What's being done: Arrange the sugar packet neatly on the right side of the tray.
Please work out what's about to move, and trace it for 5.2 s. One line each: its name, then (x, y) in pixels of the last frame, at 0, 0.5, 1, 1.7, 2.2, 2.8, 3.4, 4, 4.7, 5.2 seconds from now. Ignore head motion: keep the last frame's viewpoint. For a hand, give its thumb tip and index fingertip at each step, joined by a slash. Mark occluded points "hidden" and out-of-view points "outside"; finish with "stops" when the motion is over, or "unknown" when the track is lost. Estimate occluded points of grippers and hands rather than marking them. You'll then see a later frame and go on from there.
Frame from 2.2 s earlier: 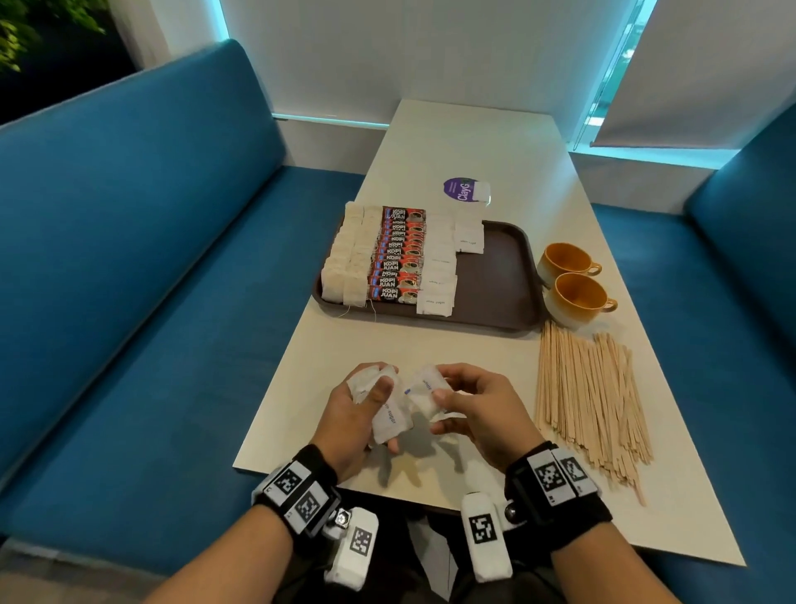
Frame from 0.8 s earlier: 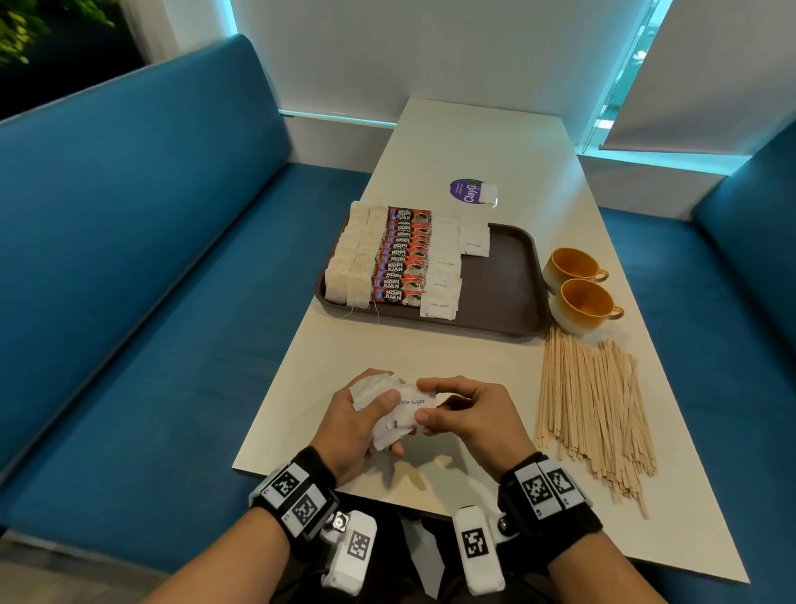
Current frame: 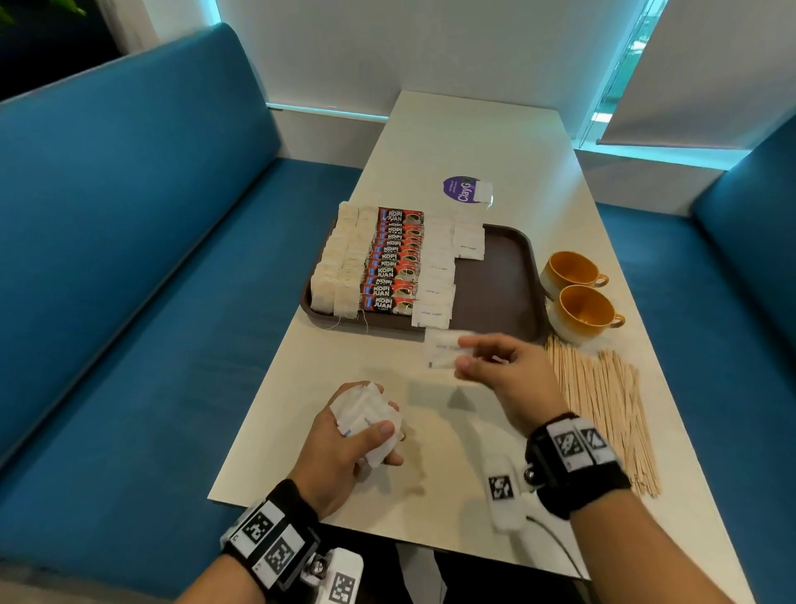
bunch of white sugar packets: (367, 420) (371, 421) (370, 417) (371, 431) (368, 437) (366, 432) (370, 427) (374, 422) (372, 421) (367, 419)
white sugar packet: (448, 349) (470, 246) (468, 254) (473, 259) (473, 259) (473, 259) (473, 259) hidden hidden hidden
white sugar packet: hidden hidden hidden (401, 418) (420, 423) (404, 425) (446, 346) (471, 251) (471, 261) (471, 261)
left hand: (393, 428)/(382, 391) (397, 428)/(383, 390) (393, 429)/(382, 392) (407, 440)/(391, 407) (383, 431)/(383, 405) (389, 416)/(384, 400) (388, 431)/(386, 400) (395, 439)/(391, 408) (399, 438)/(387, 403) (392, 425)/(380, 395)
right hand: (461, 363)/(463, 344) (482, 253)/(483, 244) (474, 247)/(480, 248) (406, 441)/(414, 421) (431, 429)/(438, 409) (414, 449)/(412, 425) (461, 363)/(460, 339) (481, 261)/(480, 250) (480, 256)/(480, 251) (419, 417)/(432, 407)

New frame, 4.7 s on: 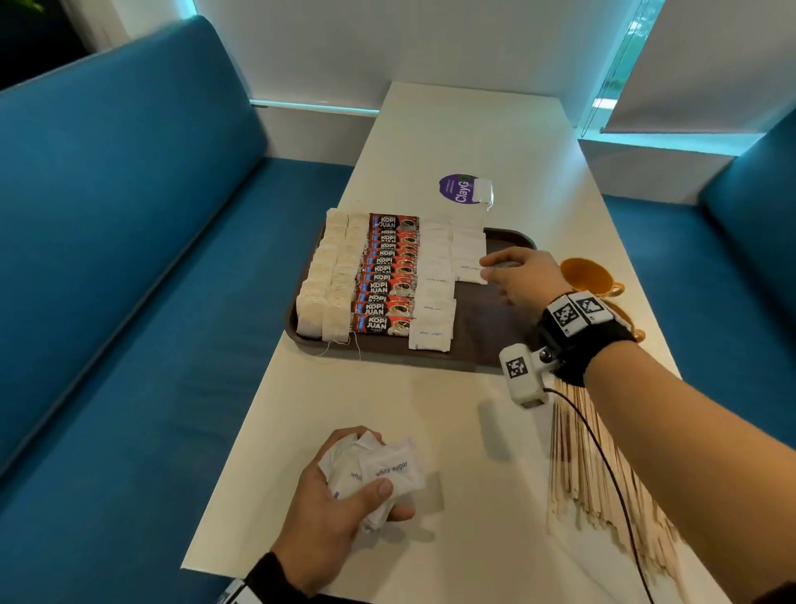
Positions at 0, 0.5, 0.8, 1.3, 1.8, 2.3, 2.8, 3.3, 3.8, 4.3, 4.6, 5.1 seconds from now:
bunch of white sugar packets: (366, 475) (360, 471) (359, 482) (354, 486) (355, 475) (359, 474) (360, 475) (360, 473) (360, 479) (363, 486) (362, 486) (356, 493)
white sugar packet: (393, 469) (391, 453) (394, 469) (398, 487) (412, 469) (481, 324) (469, 277) (470, 277) (472, 285) stops
white sugar packet: hidden hidden hidden hidden hidden (369, 469) (378, 468) (378, 466) (383, 460) (403, 456) (403, 476) (398, 485)
left hand: (397, 497)/(383, 448) (389, 479)/(374, 439) (400, 499)/(381, 446) (377, 464)/(382, 455) (397, 498)/(381, 448) (385, 490)/(375, 431) (394, 485)/(377, 436) (395, 488)/(375, 436) (395, 484)/(384, 441) (387, 471)/(379, 437) (391, 478)/(387, 458) (373, 458)/(386, 464)
right hand: (483, 270)/(482, 264) (419, 471)/(434, 456) (416, 487)/(416, 470) (409, 514)/(413, 454) (426, 488)/(425, 460) (497, 338)/(500, 319) (476, 282)/(476, 273) (479, 276)/(484, 273) (458, 395)/(455, 390) (416, 475)/(417, 471) (423, 498)/(443, 478) (414, 514)/(409, 468)

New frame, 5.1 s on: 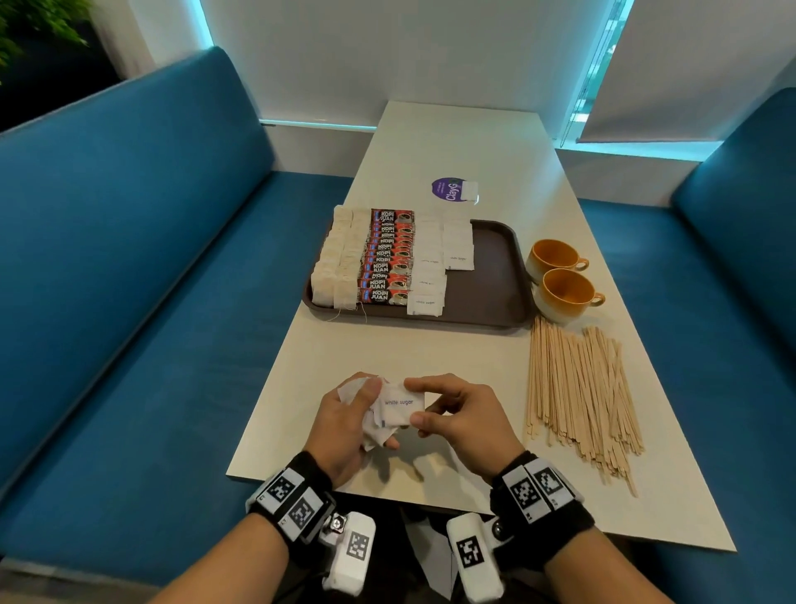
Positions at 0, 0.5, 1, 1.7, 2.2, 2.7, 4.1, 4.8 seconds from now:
white sugar packet: (400, 403) (409, 398) (446, 301) (460, 266) (460, 265) (460, 265) (460, 265) hidden
white sugar packet: hidden hidden hidden (386, 385) (385, 382) (395, 383) (402, 399) (467, 268)
left hand: (380, 379)/(390, 387) (398, 400)/(389, 386) (390, 401)/(385, 371) (399, 404)/(388, 367) (401, 392)/(385, 371) (397, 399)/(382, 374) (376, 373)/(387, 378) (396, 401)/(388, 376)
right hand: (413, 422)/(409, 385) (421, 411)/(419, 390) (458, 313)/(458, 300) (461, 270)/(463, 263) (468, 267)/(468, 263) (415, 391)/(417, 365) (417, 416)/(411, 391) (479, 278)/(477, 267)

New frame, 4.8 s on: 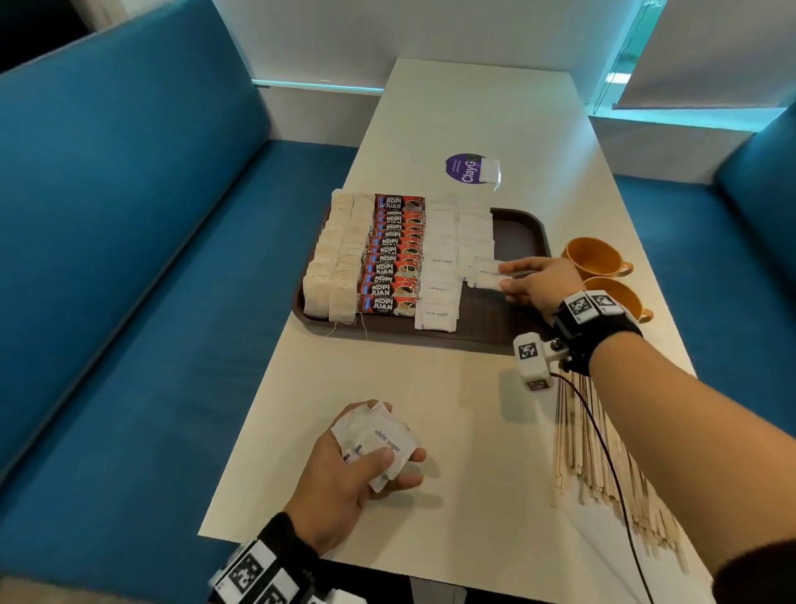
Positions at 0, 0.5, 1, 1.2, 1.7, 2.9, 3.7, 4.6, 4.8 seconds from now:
white sugar packet: (387, 441) (391, 437) (393, 434) (398, 434) (413, 443) (436, 409) (478, 286) (484, 297) (484, 297)
white sugar packet: hidden hidden hidden hidden hidden hidden (384, 456) (399, 431) (403, 431)
left hand: (399, 454)/(390, 414) (401, 452)/(388, 412) (403, 446)/(391, 417) (403, 449)/(392, 421) (407, 458)/(396, 423) (384, 422)/(391, 417) (384, 485)/(394, 417) (403, 452)/(392, 413) (406, 449)/(393, 415)
right hand: (501, 286)/(499, 272) (491, 274)/(493, 273) (421, 434)/(423, 416) (413, 452)/(416, 433) (440, 438)/(455, 408) (453, 428)/(448, 396) (481, 290)/(484, 277) (417, 440)/(427, 418) (424, 433)/(421, 428)

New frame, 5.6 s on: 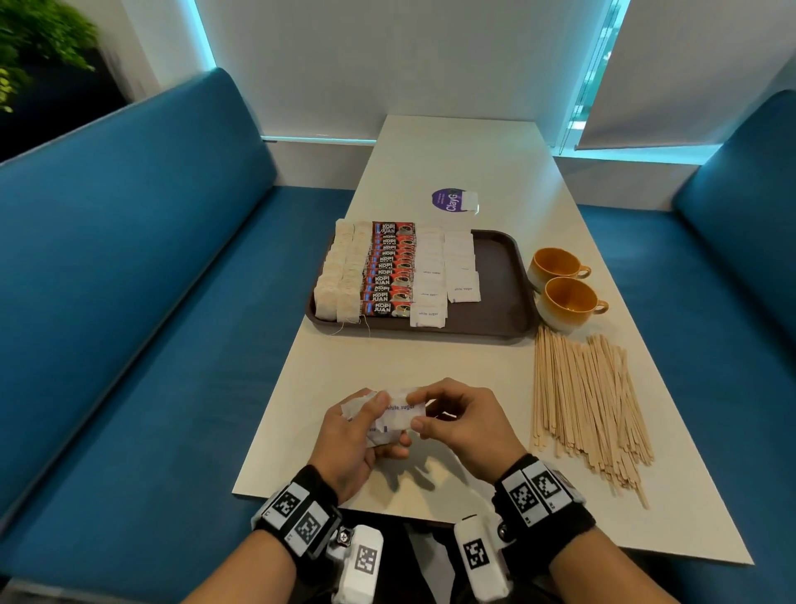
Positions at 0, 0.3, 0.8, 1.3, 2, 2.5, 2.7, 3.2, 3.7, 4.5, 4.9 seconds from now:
bunch of white sugar packets: (373, 418) (373, 408) (372, 408) (375, 404) (375, 401) (370, 406) (367, 408) (366, 405) (358, 402) (366, 402) (375, 403)
white sugar packet: (403, 411) (412, 399) (434, 366) (464, 292) (463, 298) (463, 298) (463, 298) (463, 298) (463, 298) (463, 298) hidden
white sugar packet: hidden hidden hidden (389, 403) (394, 396) (409, 400) (412, 401) (414, 408) (412, 420) (413, 396) (470, 295)
left hand: (387, 394)/(396, 399) (404, 413)/(399, 394) (395, 398)/(392, 391) (393, 416)/(387, 388) (398, 410)/(387, 385) (397, 404)/(387, 389) (391, 401)/(386, 390) (401, 422)/(388, 393) (388, 403)/(383, 388) (402, 416)/(385, 386) (384, 416)/(386, 386)
right hand: (416, 425)/(414, 403) (423, 418)/(423, 388) (443, 387)/(444, 357) (475, 295)/(472, 287) (466, 292)/(464, 289) (421, 409)/(437, 398) (428, 409)/(427, 398) (434, 418)/(430, 396) (428, 433)/(422, 396) (431, 409)/(429, 396) (476, 307)/(476, 296)

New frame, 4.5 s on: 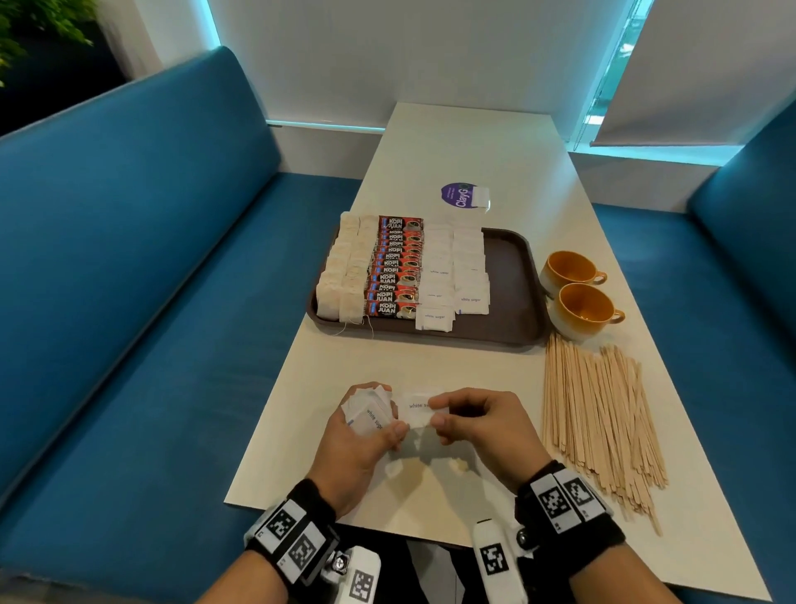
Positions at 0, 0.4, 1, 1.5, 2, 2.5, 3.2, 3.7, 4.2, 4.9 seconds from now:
white sugar packet: (418, 408) (481, 299) (472, 307) (475, 313) (475, 313) (475, 313) (475, 313) (475, 313) hidden hidden
white sugar packet: hidden hidden (393, 407) (403, 409) (409, 421) (419, 414) (412, 417) (419, 414) (475, 317) (470, 318)
left hand: (405, 428)/(388, 393) (386, 426)/(389, 393) (396, 420)/(392, 396) (409, 426)/(396, 394) (404, 416)/(400, 400) (402, 419)/(397, 400) (398, 412)/(403, 408) (406, 429)/(393, 405) (390, 435)/(396, 398) (400, 418)/(399, 394)
right hand: (436, 421)/(435, 407) (486, 312)/(486, 301) (480, 306)/(479, 302) (419, 402)/(428, 391) (433, 424)/(429, 418) (430, 420)/(430, 420) (423, 430)/(421, 412) (433, 431)/(432, 400) (487, 325)/(487, 307) (477, 311)/(477, 307)

